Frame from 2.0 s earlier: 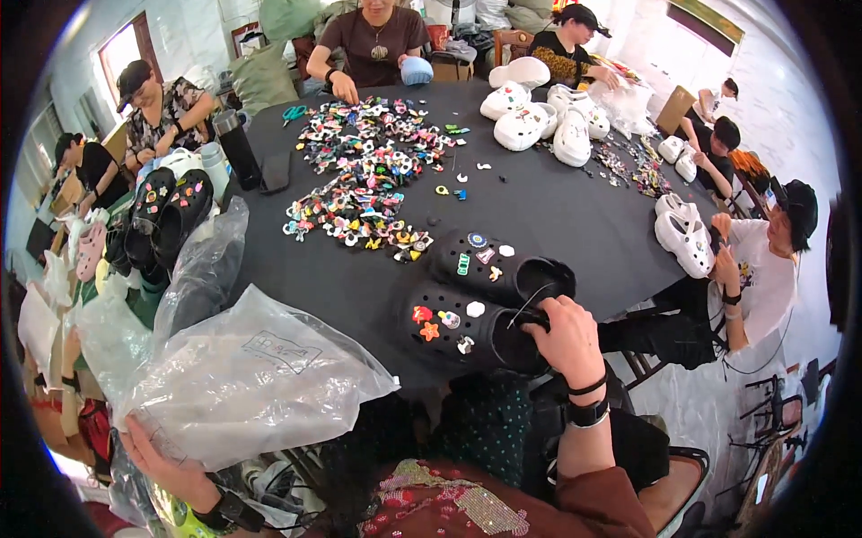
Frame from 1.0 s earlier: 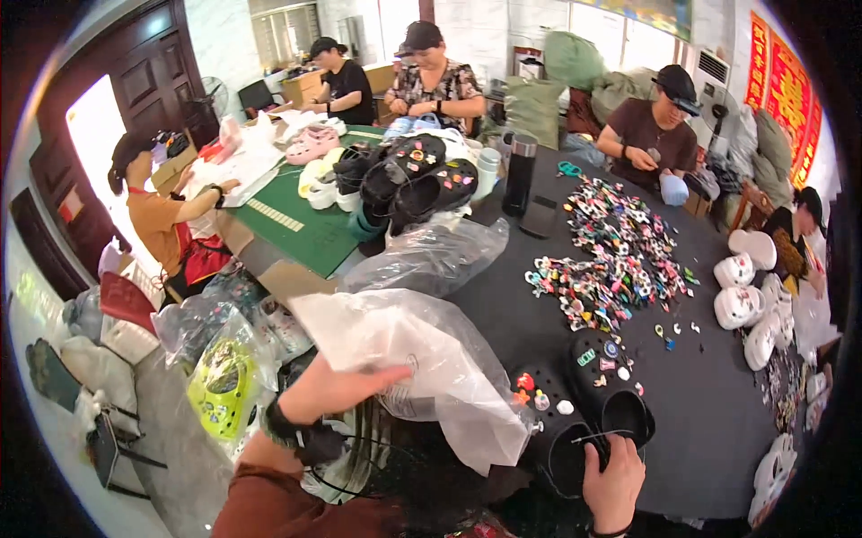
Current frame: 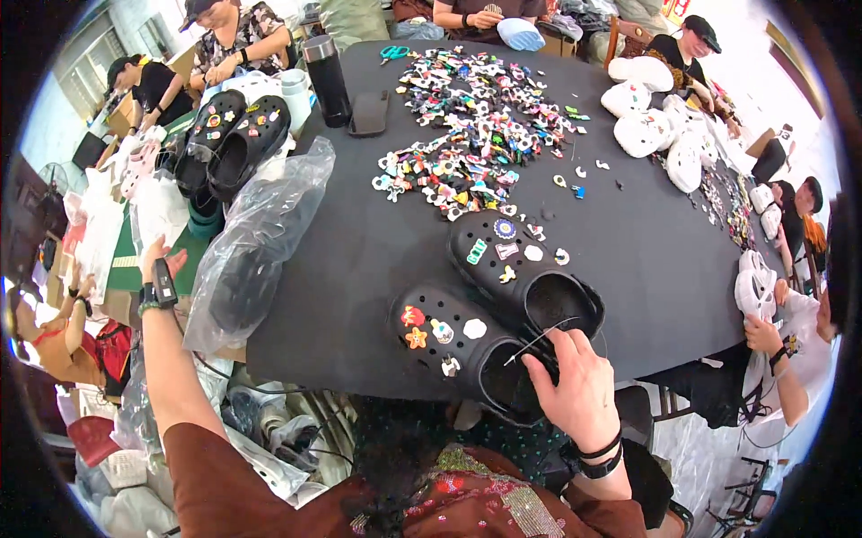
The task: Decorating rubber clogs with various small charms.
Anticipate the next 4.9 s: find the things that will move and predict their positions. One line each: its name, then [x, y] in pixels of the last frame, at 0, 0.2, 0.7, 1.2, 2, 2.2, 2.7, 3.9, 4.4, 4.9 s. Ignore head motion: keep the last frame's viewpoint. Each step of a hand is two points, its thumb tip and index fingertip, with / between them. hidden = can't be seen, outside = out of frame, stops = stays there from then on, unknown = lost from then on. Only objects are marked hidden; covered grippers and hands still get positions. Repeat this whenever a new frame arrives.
translucent white plastic bag: [158, 211] [154, 246] stops
black clog with orange star charm: [465, 350] [472, 347] [476, 344] [465, 337] [404, 289] [411, 280] [407, 287] [407, 291] stops
black clog with blue round charm: [523, 276] [527, 276] [529, 276] [539, 287] [483, 331] [491, 330] [476, 381] stops
red charm: [412, 316] [412, 316] [412, 316] [412, 316] [412, 316] [412, 316] [412, 316] [459, 244] [464, 242] hidden
left hand: [158, 233]/[163, 242] [168, 239]/[179, 243] [241, 310]/[233, 293] [425, 370]/[395, 322] [366, 301]/[411, 251] [370, 332]/[410, 289] [357, 317]/[387, 318] [448, 309]/[449, 298] [450, 308]/[450, 296] [454, 313]/[457, 307]
right hand: [529, 362]/[553, 334] [538, 364]/[561, 330] [573, 393]/[584, 326] [546, 395]/[566, 368] [419, 408]/[406, 349] [431, 429]/[411, 358] [494, 319]/[491, 307] [459, 263]/[460, 241] [456, 243]/[465, 242] [464, 261]/[475, 252]

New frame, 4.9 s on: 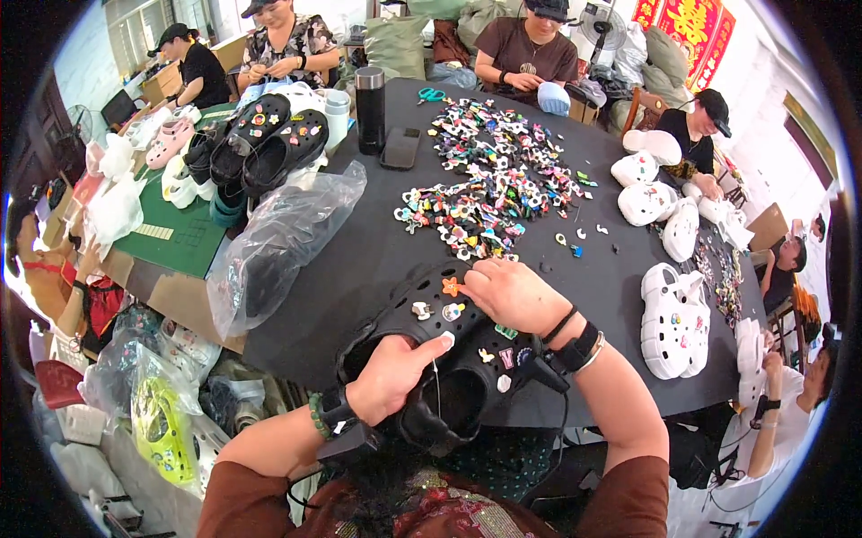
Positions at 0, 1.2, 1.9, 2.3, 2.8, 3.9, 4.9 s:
black clog with orange star charm: [411, 317] [420, 322] [432, 326] [426, 315] [422, 307] [404, 339] [404, 329]
small gray and white charm: [420, 311] [420, 311] [420, 311] [420, 311] [420, 311] [454, 333] [446, 314]
left hand: [451, 337]/[453, 334] [462, 341]/[461, 347] [464, 349]/[467, 332] [437, 324]/[448, 313] [398, 312]/[418, 306] [435, 348]/[447, 367] [435, 337]/[446, 332]
right hand: [467, 294]/[477, 288] [480, 295]/[493, 295] [535, 240]/[535, 261] [538, 238]/[537, 260] [535, 252]/[537, 271] [456, 351]/[459, 323] [437, 324]/[462, 319]

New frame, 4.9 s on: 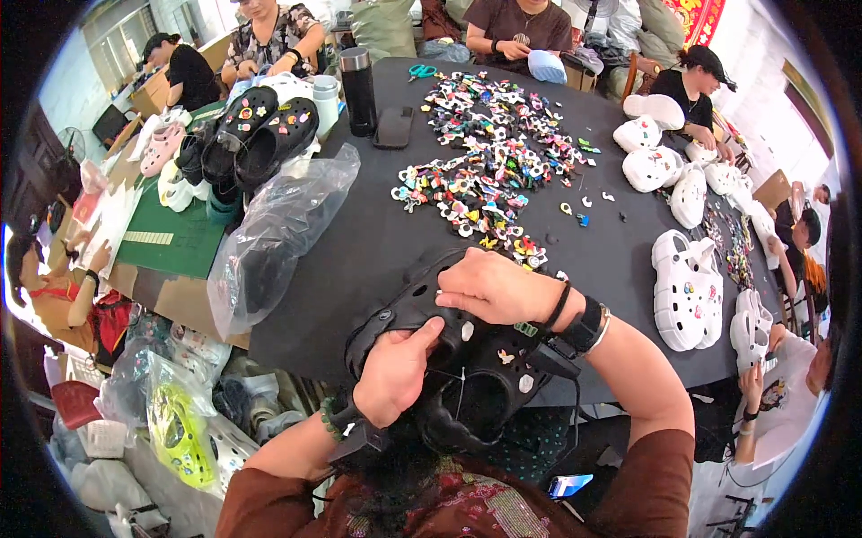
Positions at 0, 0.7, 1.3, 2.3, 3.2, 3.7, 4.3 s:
black clog with orange star charm: [407, 312] [402, 305] [434, 314] [444, 265] [433, 256] stops
black clog with blue round charm: [488, 383] [488, 383] [488, 383] [515, 410] [490, 327] stops
small gray and white charm: [442, 296] [454, 236] [461, 196] hidden hidden hidden hidden
green golf charm: [527, 328] [527, 328] [527, 328] [527, 328] [527, 328] [527, 328] [536, 308]
left hand: [440, 318]/[450, 313] [433, 310]/[442, 297] [463, 335]/[457, 357] [406, 268]/[418, 259] [463, 339]/[461, 307] [479, 315]/[472, 327] [482, 320]/[481, 322]
right hand: [440, 305]/[465, 298] [433, 308]/[452, 298] [462, 196]/[468, 219] [542, 434]/[532, 363] [555, 312]/[562, 303] [529, 352]/[554, 339] [522, 327]/[519, 294]

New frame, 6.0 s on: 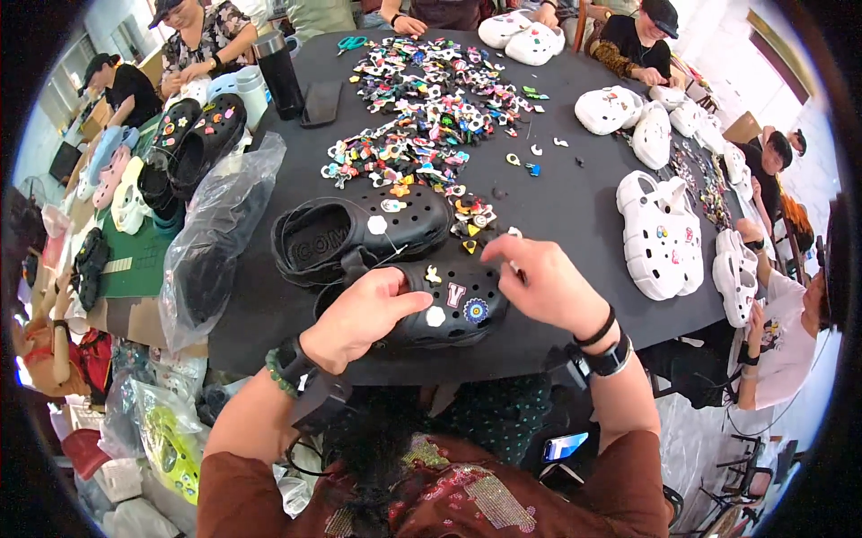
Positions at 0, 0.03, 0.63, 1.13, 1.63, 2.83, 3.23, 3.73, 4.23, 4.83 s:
black clog with blue round charm: [428, 304] [430, 304] [429, 305] [424, 305] [425, 305] [420, 306] [417, 302] [413, 303] [409, 309] [420, 306]
white hexagonal charm: [435, 316] [435, 316] [435, 316] [435, 316] [435, 316] [435, 316] [434, 312] [431, 313] [477, 242] [515, 180]
left hand: [431, 297]/[437, 295] [431, 298]/[437, 295] [429, 300]/[437, 292] [429, 297]/[425, 301] [430, 299]/[429, 298] [428, 287]/[424, 294] [424, 291]/[430, 288] [424, 297]/[426, 299] [429, 294]/[438, 289] [435, 296]/[408, 304]
right hand: [505, 267]/[495, 256] [506, 278]/[493, 266] [490, 295]/[488, 278] [493, 297]/[485, 281] [495, 300]/[483, 273] [445, 334]/[468, 319] [425, 337]/[446, 299] [434, 322]/[451, 312] [441, 290]/[458, 292] [518, 167]/[516, 195]

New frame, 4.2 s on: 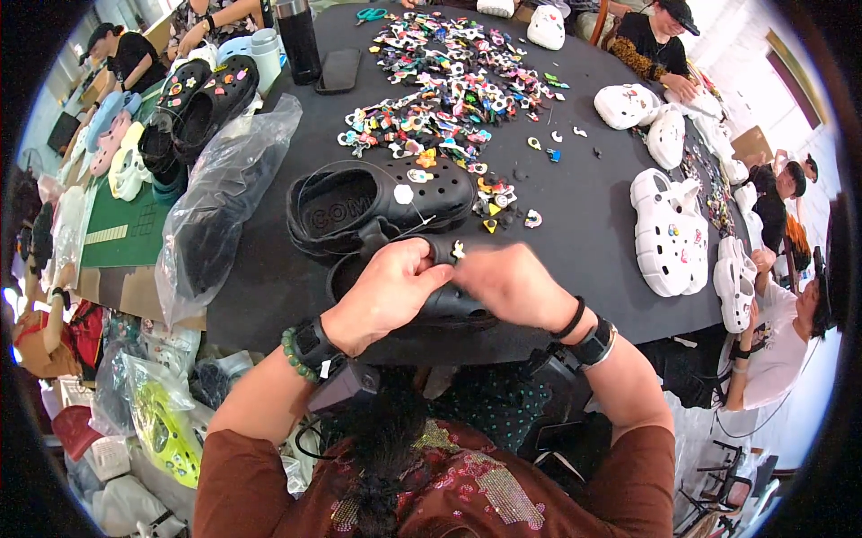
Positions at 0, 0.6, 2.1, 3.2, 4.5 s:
black clog with orange star charm: [380, 204] [380, 204] [369, 190] [115, 217] [125, 193]
black clog with blue round charm: [431, 285] [444, 279] [432, 272] [140, 266] [124, 220]
white hexagonal charm: [499, 221] [536, 163] hidden hidden hidden
left hand: [448, 271]/[456, 266] [456, 272]/[427, 280] [362, 248]/[348, 227] [112, 269]/[115, 275] [224, 249]/[193, 188]
right hand: [464, 266]/[479, 270] [539, 151]/[535, 178] [555, 248]/[557, 226] [568, 267]/[557, 259] [556, 268]/[551, 260]

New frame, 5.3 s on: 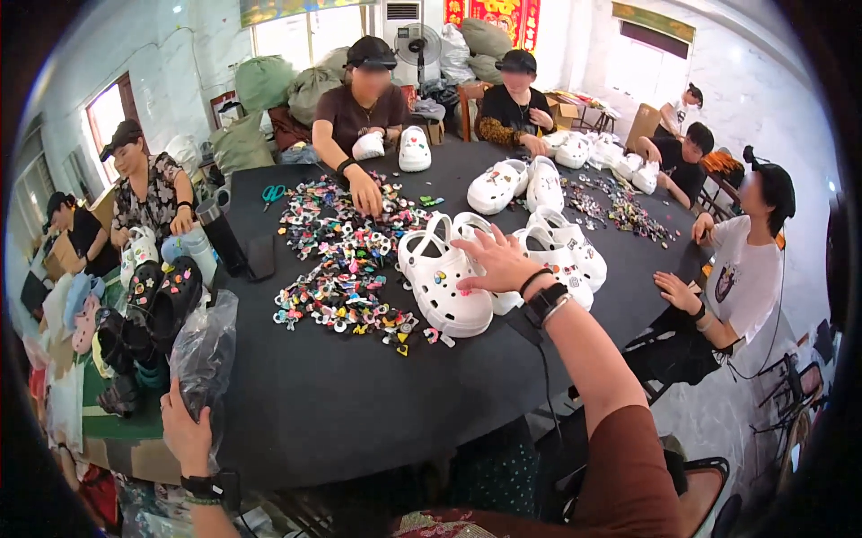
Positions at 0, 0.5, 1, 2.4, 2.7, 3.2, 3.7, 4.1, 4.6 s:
white clog with pink and flip-flop charms: [443, 280] [454, 281] [360, 388] [348, 423] stops
white clog with rainbow charm: [488, 262] [498, 251] [345, 304] [327, 361] stops
left hand: [201, 414]/[169, 378] [205, 412]/[171, 377] [196, 406]/[153, 382] [347, 409]/[337, 416] [338, 389]/[353, 405] [345, 401]/[346, 420] [344, 401]/[337, 425] stops
right hand: [460, 287]/[456, 243] [466, 274]/[474, 252] [387, 381]/[362, 356] [401, 438]/[407, 382] [401, 440]/[406, 383] [408, 438]/[410, 381] [464, 340]/[462, 331] [423, 328]/[421, 323] [419, 329]/[418, 318]

